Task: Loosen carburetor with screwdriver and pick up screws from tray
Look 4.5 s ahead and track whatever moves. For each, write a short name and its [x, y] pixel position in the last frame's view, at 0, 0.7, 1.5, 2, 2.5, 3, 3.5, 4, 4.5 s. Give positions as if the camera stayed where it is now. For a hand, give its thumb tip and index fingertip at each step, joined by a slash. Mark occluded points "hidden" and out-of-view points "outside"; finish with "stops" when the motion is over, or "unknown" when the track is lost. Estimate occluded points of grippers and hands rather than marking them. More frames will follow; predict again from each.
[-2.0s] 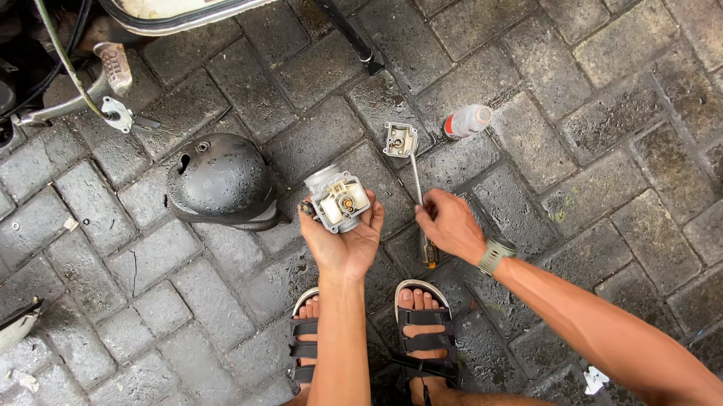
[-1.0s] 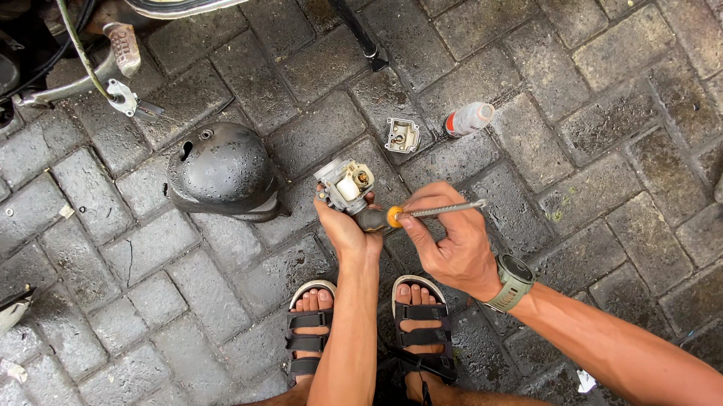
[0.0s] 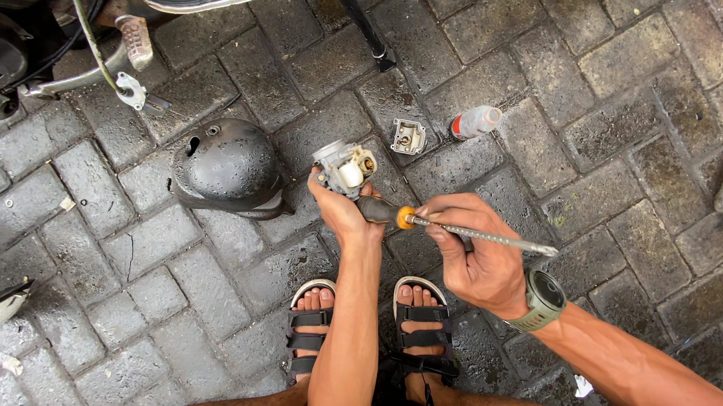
silver carburetor with white floats: [345, 169] [335, 180] [340, 179] [352, 184] [362, 178] stops
black and orange screwdriver: [409, 218] [378, 220] [396, 219] [401, 220] [409, 215] [500, 199] [507, 161] [490, 182] [468, 184]
left hand: [313, 169]/[339, 166] [313, 190]/[330, 177] [318, 184]/[335, 176] [333, 189]/[343, 181] [339, 182]/[356, 174] [341, 173]/[365, 163] [338, 178]/[363, 170] stops
right hand: [438, 222]/[430, 220] [492, 191]/[443, 184] [441, 241]/[445, 230] [437, 222]/[435, 221] [415, 226]/[408, 199] [450, 218]/[459, 191] [561, 181]/[586, 141] [538, 195]/[591, 157] [489, 191]/[529, 149]

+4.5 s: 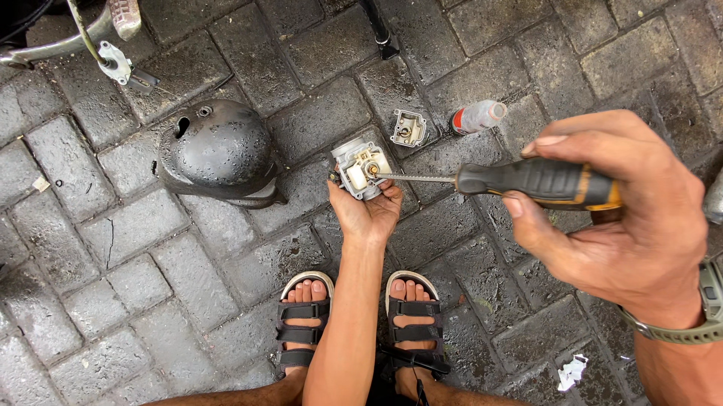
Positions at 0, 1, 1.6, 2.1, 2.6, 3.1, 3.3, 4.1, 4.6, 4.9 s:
silver carburetor with white floats: [361, 167] [378, 180] [371, 173] [373, 174] [374, 173] [373, 176] stops
black and orange screwdriver: [486, 180] [483, 177] [479, 161] [467, 172] [471, 169] [472, 162] [468, 179] [456, 167] stops
left hand: [336, 171]/[365, 160] [354, 179]/[376, 173] [351, 173]/[369, 163] [350, 174]/[370, 165] [352, 174]/[371, 163] [350, 176]/[367, 167] [358, 175]/[375, 168] [355, 188]/[379, 181] [356, 182]/[380, 175] [357, 180]/[377, 174]
right hand: [507, 189]/[556, 145] [463, 185]/[489, 147] [538, 149]/[587, 112] [506, 198]/[566, 79] [494, 182]/[598, 129] [498, 169]/[587, 122] [527, 169]/[577, 150] [453, 203]/[495, 113] [473, 188]/[502, 119] [499, 177]/[539, 99]

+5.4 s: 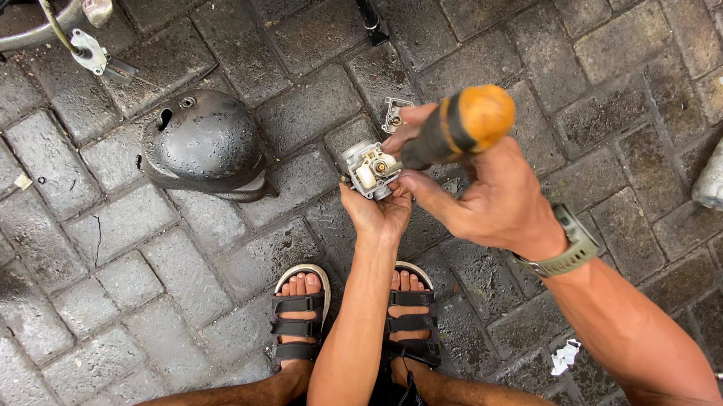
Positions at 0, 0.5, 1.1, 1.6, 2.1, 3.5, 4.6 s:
black and orange screwdriver: [432, 142] [447, 136] [454, 143] [451, 150] [449, 132] [458, 142] [389, 152]
left hand: [348, 172]/[374, 157] [352, 174]/[377, 161] [349, 170]/[372, 157] [351, 171]/[377, 160] [355, 169]/[386, 148] [345, 172]/[371, 157] [336, 164]/[362, 152]
right hand: [399, 181]/[405, 118] [398, 169]/[412, 155] [407, 170]/[396, 151] [406, 167]/[402, 165] [400, 177]/[410, 151] [397, 168]/[415, 156] [388, 169]/[419, 188]

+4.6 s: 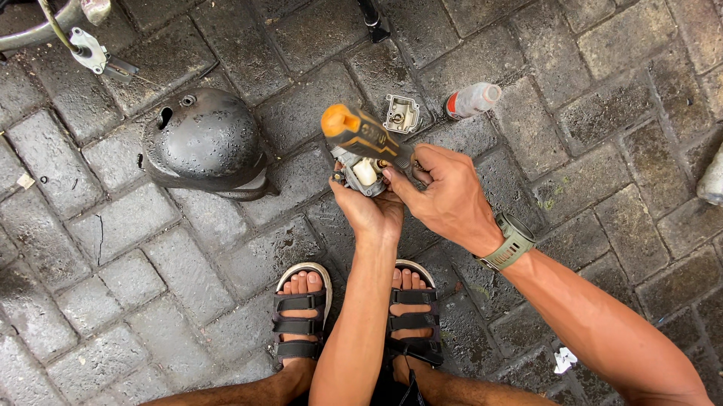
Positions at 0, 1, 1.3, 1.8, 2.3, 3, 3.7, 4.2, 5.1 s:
silver carburetor with white floats: [360, 170] [356, 166] [358, 164] [356, 163] [356, 163] [349, 163] [348, 164] [346, 163] [329, 164]
black and orange screwdriver: [390, 150] [386, 138] [385, 134] [386, 131] [393, 124] [444, 109] [455, 119] [459, 111] hidden
left hand: [337, 162]/[362, 149] [329, 159]/[357, 147] [325, 158]/[351, 145] [323, 160]/[344, 146] [323, 161]/[343, 150] [314, 164]/[340, 157] [313, 157]/[340, 155] [313, 156]/[340, 154] [304, 163]/[319, 151]
right hand: [388, 167]/[419, 186] [393, 169]/[408, 175] [396, 169]/[407, 173] [390, 172]/[401, 175] [393, 171]/[400, 168] [419, 173]/[415, 161] [416, 174]/[419, 162] [422, 168]/[423, 158] unknown

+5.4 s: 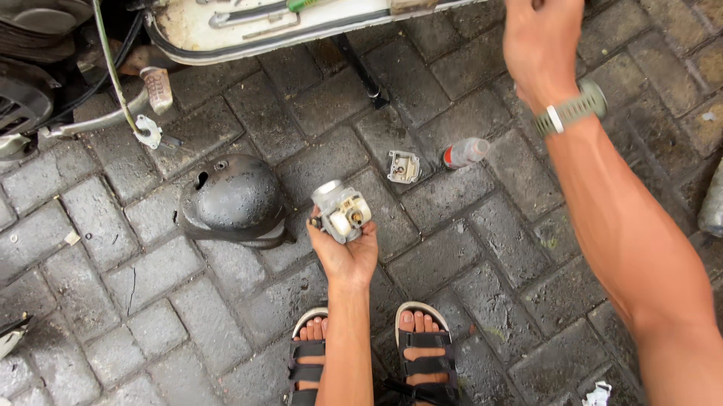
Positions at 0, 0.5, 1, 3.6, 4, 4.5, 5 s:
silver carburetor with white floats: [341, 211] [343, 187] [353, 183] [372, 191] stops
black and orange screwdriver: hidden [442, 187] [437, 202] [448, 218] stops
translucent plastic parts box: [413, 6] hidden hidden outside [494, 22] [391, 211] [360, 207]
black rubber band: hidden hidden hidden hidden [491, 22] [393, 219] [365, 225]
left hand: [317, 206]/[332, 197] [318, 183]/[338, 188] [337, 181]/[335, 180] outside [386, 51]/[366, 55] [377, 195]/[377, 191] [342, 195]/[345, 192]
right hand: outside/[545, 9] [459, 205]/[454, 201] [454, 216]/[451, 212] outside [486, 79]/[529, 3] [416, 218]/[406, 200] [399, 241]/[399, 245]

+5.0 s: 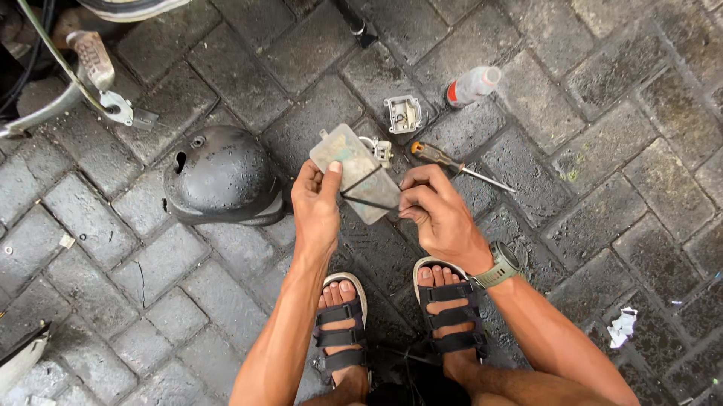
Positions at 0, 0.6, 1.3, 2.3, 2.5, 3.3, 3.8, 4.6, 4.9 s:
translucent plastic parts box: [356, 174] [352, 162] [377, 179] [377, 192] [385, 208] [390, 210] stops
black rubber band: [364, 192] [359, 164] [381, 186] hidden hidden hidden hidden hidden hidden
left hand: [335, 163]/[337, 159] [328, 158]/[328, 158] [358, 169]/[357, 161] [358, 192]/[354, 191] [366, 208]/[363, 209] [379, 213]/[370, 216] [379, 232]/[382, 193] [382, 232]/[379, 205] [373, 232]/[376, 228]
right hand: [401, 203]/[402, 208] [402, 242]/[406, 245] [400, 178]/[388, 163] unknown

